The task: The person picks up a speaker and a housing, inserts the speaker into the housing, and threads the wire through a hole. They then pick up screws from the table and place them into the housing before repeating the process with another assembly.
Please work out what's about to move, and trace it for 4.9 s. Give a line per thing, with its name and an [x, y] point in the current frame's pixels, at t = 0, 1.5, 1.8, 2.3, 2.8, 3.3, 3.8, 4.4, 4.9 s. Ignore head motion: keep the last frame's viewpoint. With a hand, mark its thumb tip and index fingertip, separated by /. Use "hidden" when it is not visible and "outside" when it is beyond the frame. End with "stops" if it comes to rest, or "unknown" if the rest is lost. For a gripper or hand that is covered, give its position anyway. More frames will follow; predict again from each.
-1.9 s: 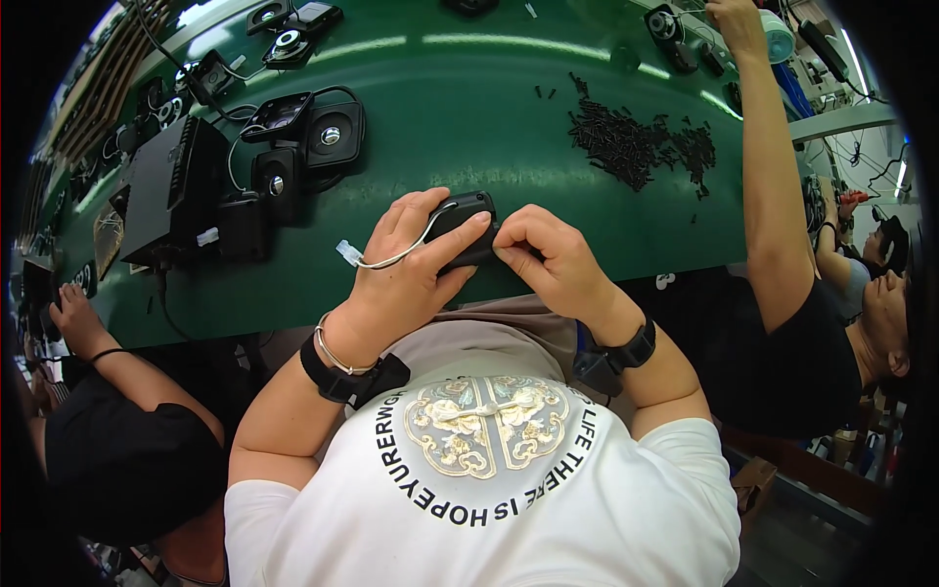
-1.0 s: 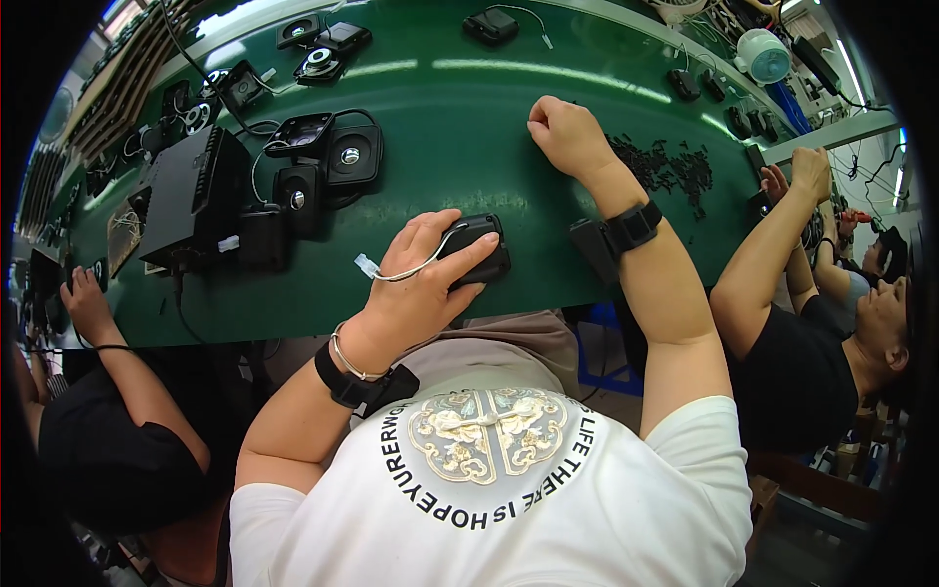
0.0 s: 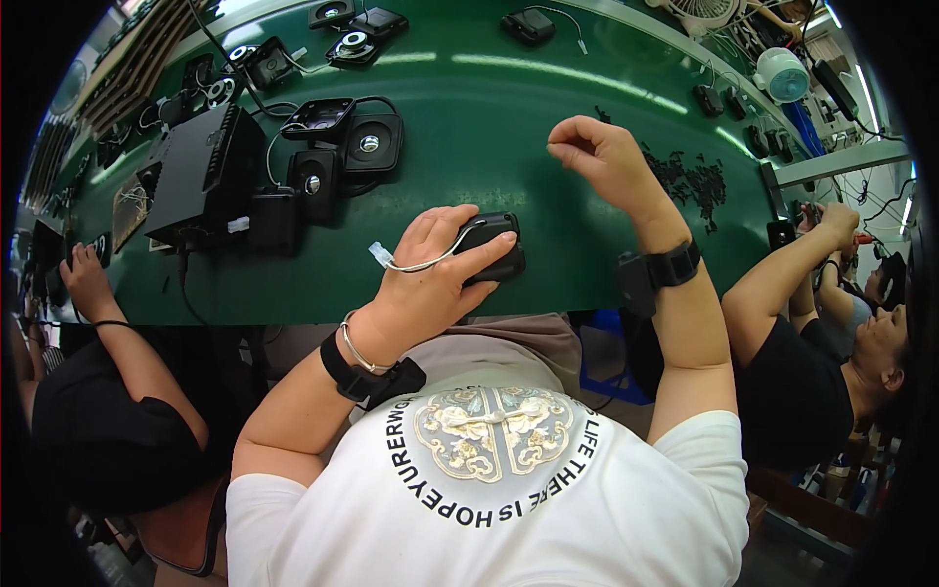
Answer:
closed black speaker box with white wire: [487, 247] [481, 250] [476, 252] [476, 250] [478, 252] [480, 254] [473, 255] [493, 242] [575, 34]
right hand: [550, 147]/[553, 145] [495, 204]/[489, 197] [473, 209]/[477, 206] [457, 222]/[473, 219] [541, 102]/[553, 100] [535, 156]/[532, 152] [472, 287]/[471, 280] [626, 184]/[627, 185] [679, 152]/[680, 158]

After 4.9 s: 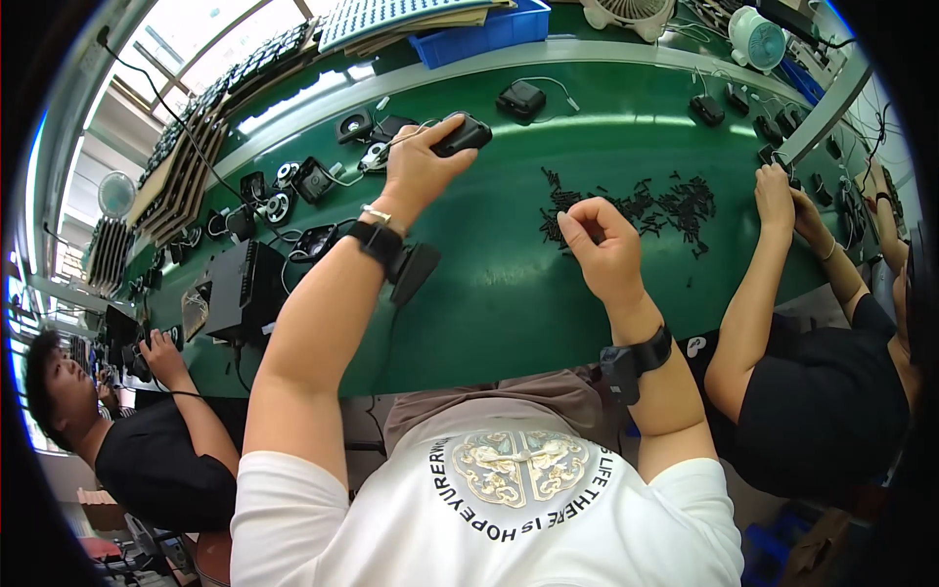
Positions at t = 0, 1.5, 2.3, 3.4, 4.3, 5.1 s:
closed black speaker box with white wire: [459, 138] [476, 160] stops
black plastic speaker housing: hidden hidden [313, 311] [261, 255] [244, 193] [268, 175]
square black speaker panel with silver center: [343, 274] [343, 274] [343, 274] [343, 274] [332, 263] [356, 232]
black plastic speaker housing: [312, 244] [312, 244] [323, 256] [455, 275] [401, 285] [368, 274]
square black speaker panel with silver center: [320, 303] [320, 303] hidden [361, 327] [372, 328] [372, 328]
left hand: [469, 162]/[458, 122] [281, 345]/[279, 320] [291, 351]/[291, 336] [230, 286]/[217, 259] [200, 222]/[194, 207] [210, 196]/[210, 177]
right hand: [562, 217]/[567, 221] [369, 315]/[363, 303] [298, 283]/[290, 266] [412, 245]/[419, 258] [399, 312]/[372, 263] [332, 246]/[334, 225]

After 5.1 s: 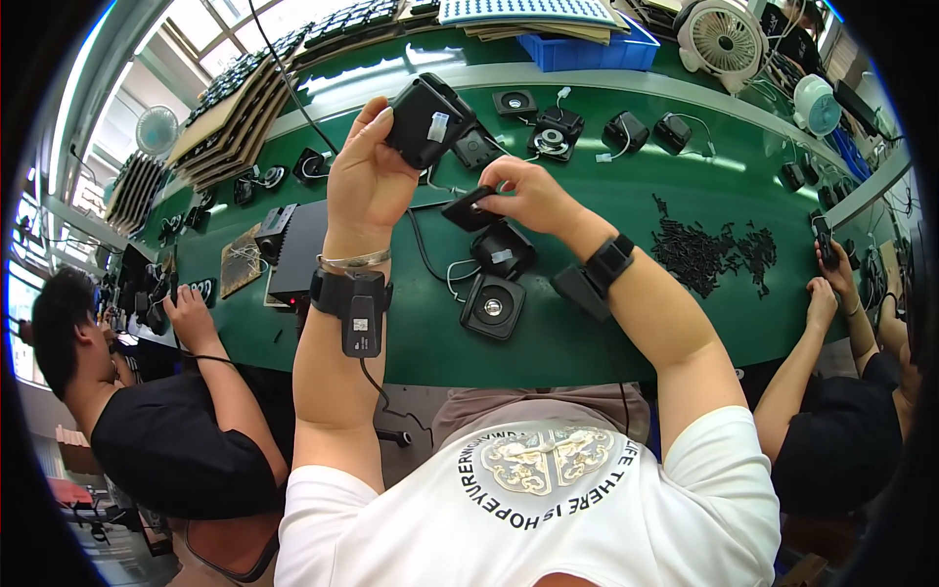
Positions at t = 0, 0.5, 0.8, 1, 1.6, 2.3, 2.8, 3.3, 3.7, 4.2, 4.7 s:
black plastic speaker housing: [427, 120] [592, 289] [585, 294] [595, 311] [605, 311] [622, 301] [609, 319] [603, 325] [602, 322] stops
square black speaker panel with silver center: [472, 208] [614, 298] [604, 308] [594, 314] [594, 314] [594, 314] [594, 314] hidden hidden hidden hidden
left hand: [378, 117]/[380, 95] [561, 255]/[579, 241] [567, 254]/[587, 238] [602, 269]/[616, 254] [622, 236]/[615, 231] [620, 294]/[621, 265] [604, 278]/[611, 253] [606, 300]/[604, 296] [594, 285]/[600, 287] [596, 310]/[595, 299] [581, 345]/[598, 268]
right hand: [482, 215]/[484, 194] [618, 327]/[617, 326] [608, 348]/[611, 341] [615, 359]/[644, 309] [589, 345]/[620, 268] [609, 325]/[621, 265] [597, 340]/[612, 285] [590, 347]/[601, 294] [592, 346]/[599, 289] [593, 343]/[602, 287] [605, 344]/[607, 288]

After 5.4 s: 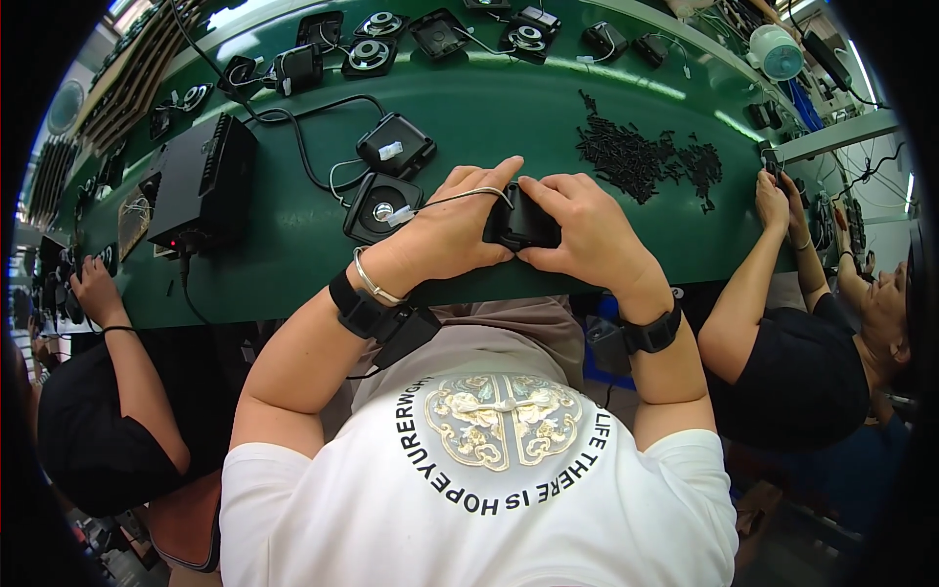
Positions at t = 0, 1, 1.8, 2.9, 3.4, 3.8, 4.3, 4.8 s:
left hand: [500, 257]/[518, 161] [512, 255]/[489, 169] [503, 227]/[498, 188] [514, 264]/[536, 206] [510, 259]/[537, 201] unknown
right hand: [535, 251]/[527, 183] [523, 267]/[513, 183] [494, 245]/[533, 185] [549, 254]/[540, 184] [618, 105]/[621, 98] [579, 92]/[585, 91] [571, 127]/[573, 123] [592, 147]/[588, 149]

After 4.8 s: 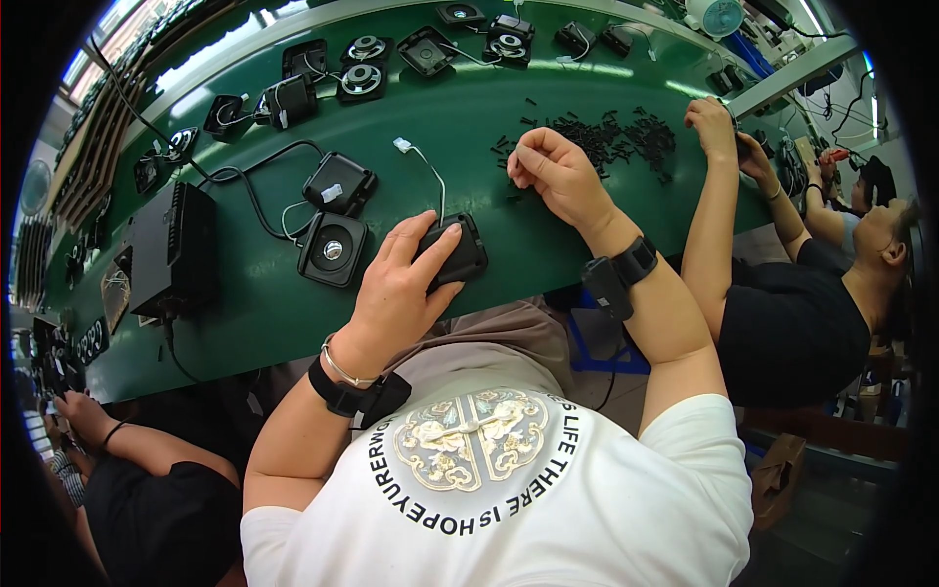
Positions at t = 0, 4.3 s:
right hand: [519, 153]/[516, 155] [560, 199]/[569, 194]

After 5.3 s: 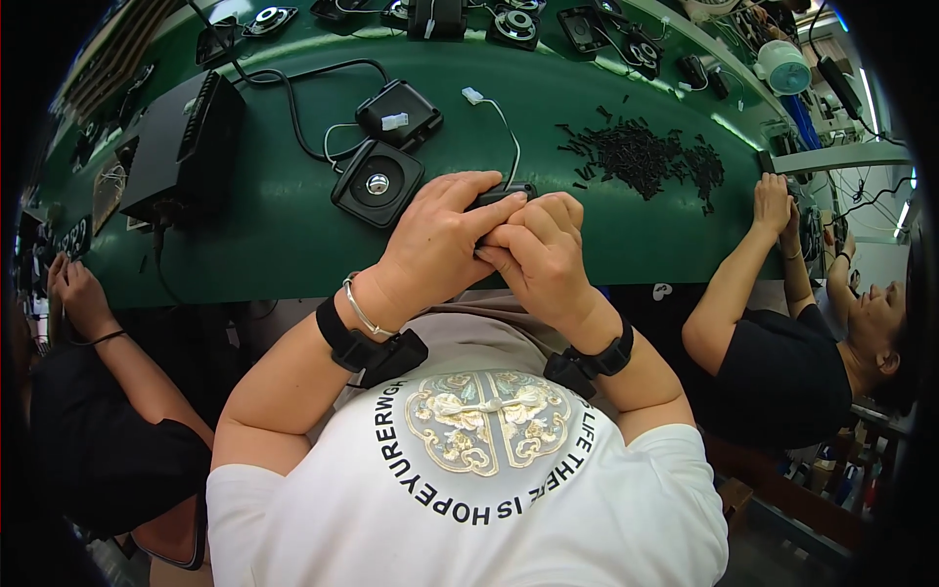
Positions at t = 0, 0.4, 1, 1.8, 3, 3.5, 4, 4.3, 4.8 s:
black plastic speaker housing: [502, 213] [525, 213] [521, 212] [552, 206] outside outside outside outside outside
black plastic speaker housing: [436, 16] [436, 16] [436, 16] [436, 16] [436, 16] [436, 16] [436, 16] [436, 16] outside
black speaker panel with round silver magnet: [514, 25] [514, 25] [514, 25] [514, 25] [514, 25] [544, 22] [550, 21] [550, 25] [557, 19]
left hand: [489, 248]/[522, 199] [499, 251]/[528, 196] [496, 252]/[524, 200] [513, 250]/[535, 200] [540, 51]/outside outside outside outside outside
right hand: [482, 247]/[495, 242] [558, 202]/[574, 189] [545, 181]/[543, 172] [502, 176]/[500, 167] [587, 20]/[594, 0] [555, 20]/outside [566, 18]/outside [570, 24]/[579, 7] [571, 24]/outside

